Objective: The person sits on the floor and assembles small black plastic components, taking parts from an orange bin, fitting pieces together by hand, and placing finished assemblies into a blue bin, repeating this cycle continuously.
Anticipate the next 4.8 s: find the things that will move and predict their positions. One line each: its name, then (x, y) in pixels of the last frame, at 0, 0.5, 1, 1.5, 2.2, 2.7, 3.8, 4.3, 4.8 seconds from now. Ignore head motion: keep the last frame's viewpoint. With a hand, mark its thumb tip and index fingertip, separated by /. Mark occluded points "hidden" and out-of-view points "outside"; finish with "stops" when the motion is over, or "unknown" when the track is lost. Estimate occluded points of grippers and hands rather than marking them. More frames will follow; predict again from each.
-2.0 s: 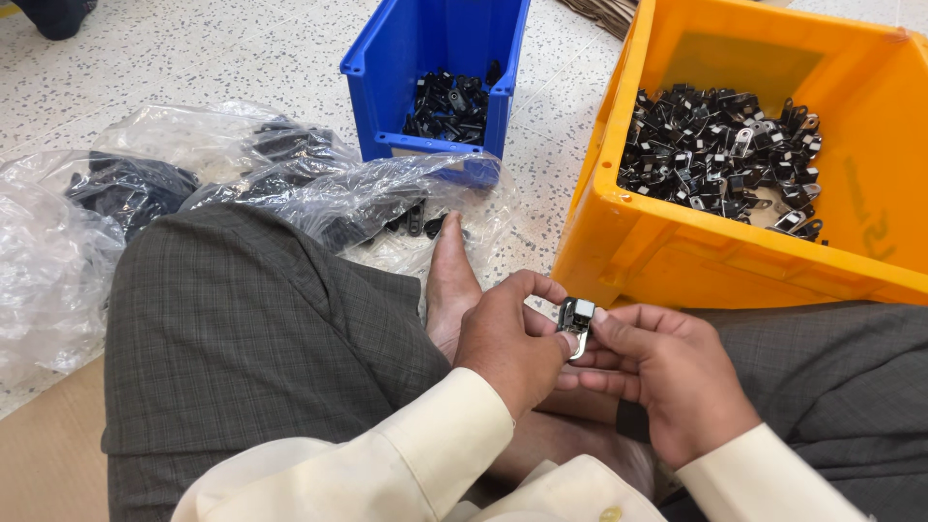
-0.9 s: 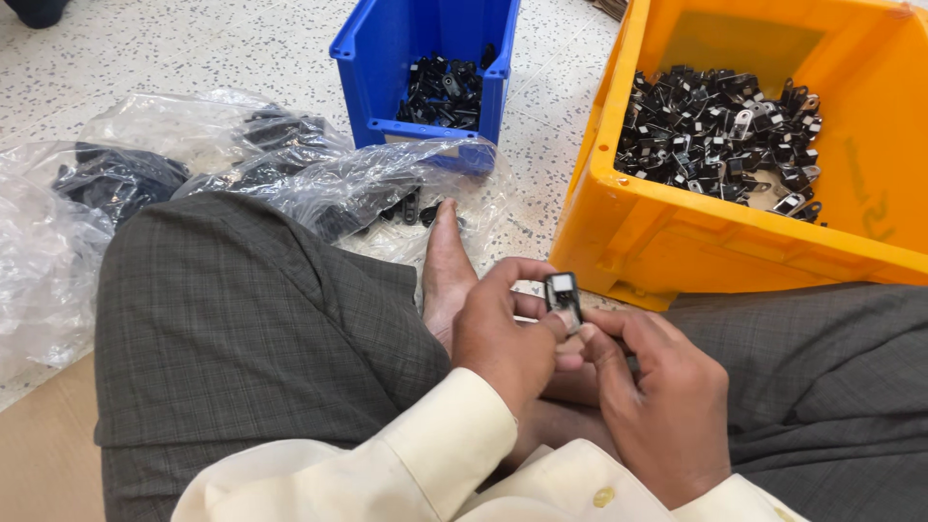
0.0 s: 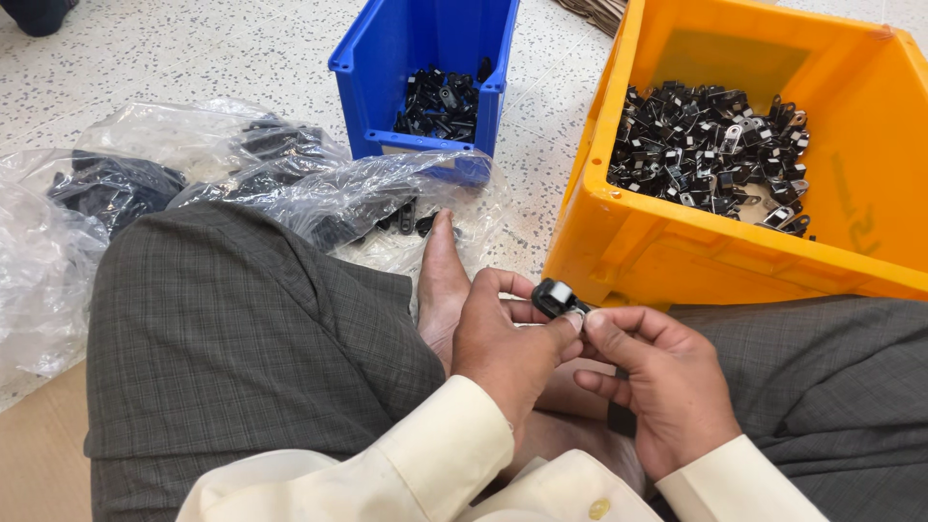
black and silver clip assembly: (560, 302) (572, 302) (587, 277) (578, 291) (579, 304) (559, 306) (557, 327) (571, 316) (563, 318)
left hand: (575, 316)/(535, 286) (598, 310)/(582, 293) (594, 283)/(580, 262) (585, 294)/(571, 277) (566, 307)/(560, 306) (549, 310)/(545, 308) (549, 321)/(552, 333) (562, 338)/(555, 292) (536, 325)/(547, 306)
right hand: (601, 318)/(591, 322) (604, 326)/(589, 329) (628, 279)/(626, 276) (614, 297)/(610, 302) (603, 308)/(589, 324) (585, 326)/(577, 326) (588, 338)/(585, 320) (601, 332)/(591, 327) (604, 322)/(586, 332)

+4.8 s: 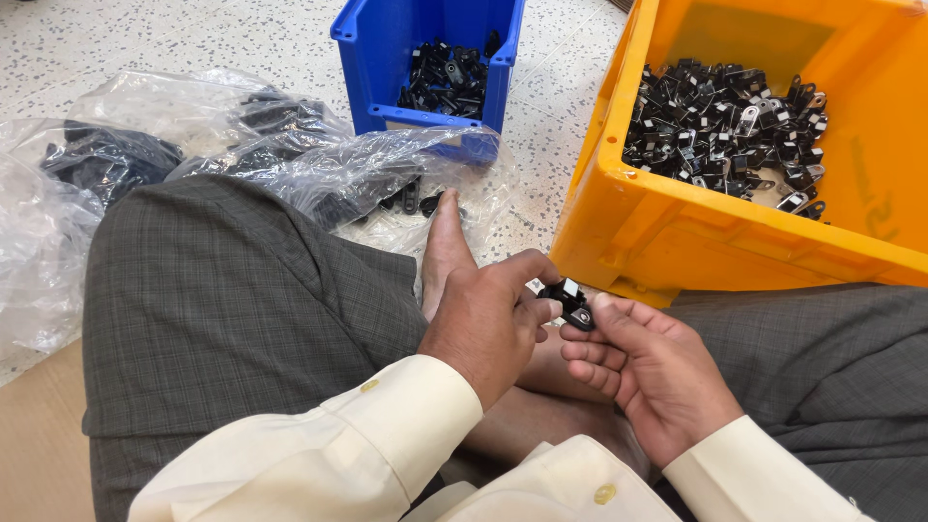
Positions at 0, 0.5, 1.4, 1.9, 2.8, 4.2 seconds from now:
black oval plastic cover: hidden hidden hidden hidden (544, 286) (623, 328)
black and silver metal clip: hidden hidden hidden hidden (711, 320) (645, 331)
left hand: (542, 308)/(553, 289) (555, 307)/(540, 288) (418, 217)/(418, 209) (417, 226)/(410, 226) (543, 279)/(535, 265) (605, 317)/(598, 316)
right hand: (609, 306)/(591, 317) (599, 279)/(584, 304) (643, 202)/(638, 194) (594, 181)/(575, 172) (705, 339)/(686, 300) (640, 342)/(661, 317)

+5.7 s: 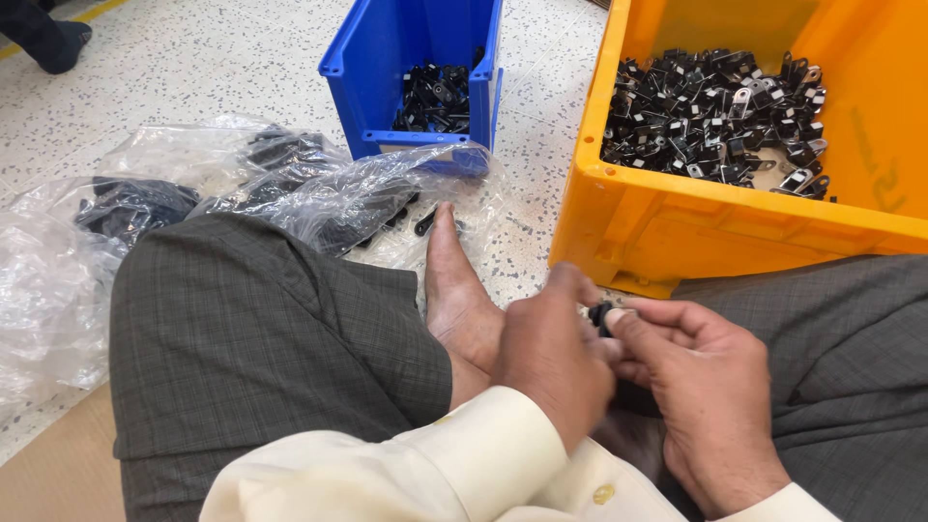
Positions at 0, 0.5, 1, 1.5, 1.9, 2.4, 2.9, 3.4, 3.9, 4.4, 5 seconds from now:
black oval plastic cover: (600, 318) (606, 330) (586, 335) (574, 324) (562, 319) (560, 314) (560, 318) (583, 325) (577, 288) (572, 288) (574, 300)
black and silver metal clip: (603, 318) (606, 326) (587, 332) (574, 321) (563, 317) (560, 312) (558, 318) (583, 325) (580, 288) (575, 290) (575, 298)
left hand: (604, 345)/(584, 307) (601, 349)/(588, 312) (583, 354)/(570, 315) (578, 348)/(576, 301) (556, 341)/(554, 295) (566, 334)/(553, 293) (573, 321)/(538, 303) (578, 319)/(566, 313) (567, 289)/(556, 289) (565, 292)/(551, 285) (555, 296)/(568, 312)
right hand: (626, 320)/(622, 312) (631, 322)/(619, 339) (621, 334)/(610, 344) (604, 349)/(592, 357) (591, 346)/(582, 343) (584, 335)/(576, 334) (602, 336)/(593, 336) (618, 326)/(606, 338) (607, 302)/(602, 302) (588, 299)/(578, 309) (596, 302)/(585, 317)

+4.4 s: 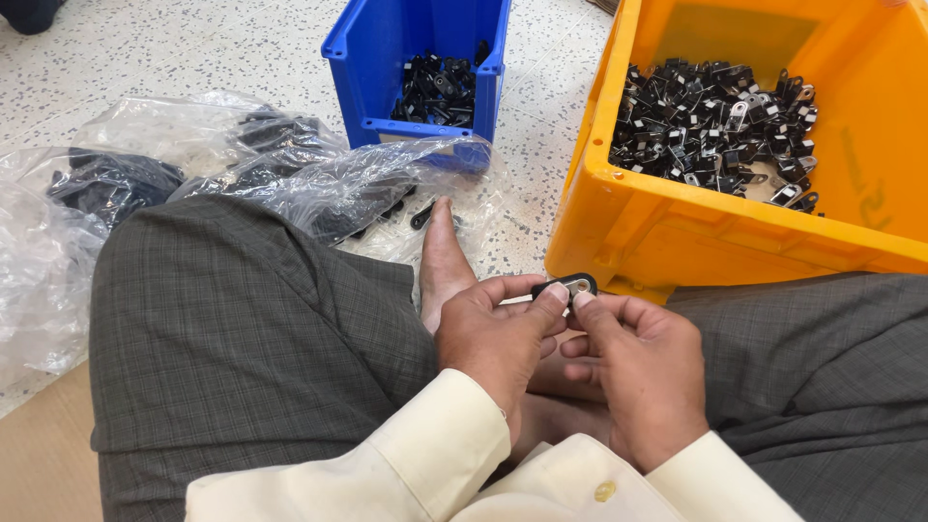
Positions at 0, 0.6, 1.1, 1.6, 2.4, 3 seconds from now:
black oval plastic cover: (420, 218) (420, 218) (420, 218) (420, 218) (435, 224) (444, 228)
left hand: (561, 293)/(546, 286) (550, 297)/(561, 313) (577, 328)/(556, 286) (519, 309)/(517, 301) (414, 236)/(412, 228) (456, 222)/(455, 214)
right hand: (582, 301)/(572, 310) (590, 305)/(578, 319) (615, 299)/(601, 295) (581, 267)/(581, 272) (468, 164)/(412, 187) (678, 157)/(671, 153)

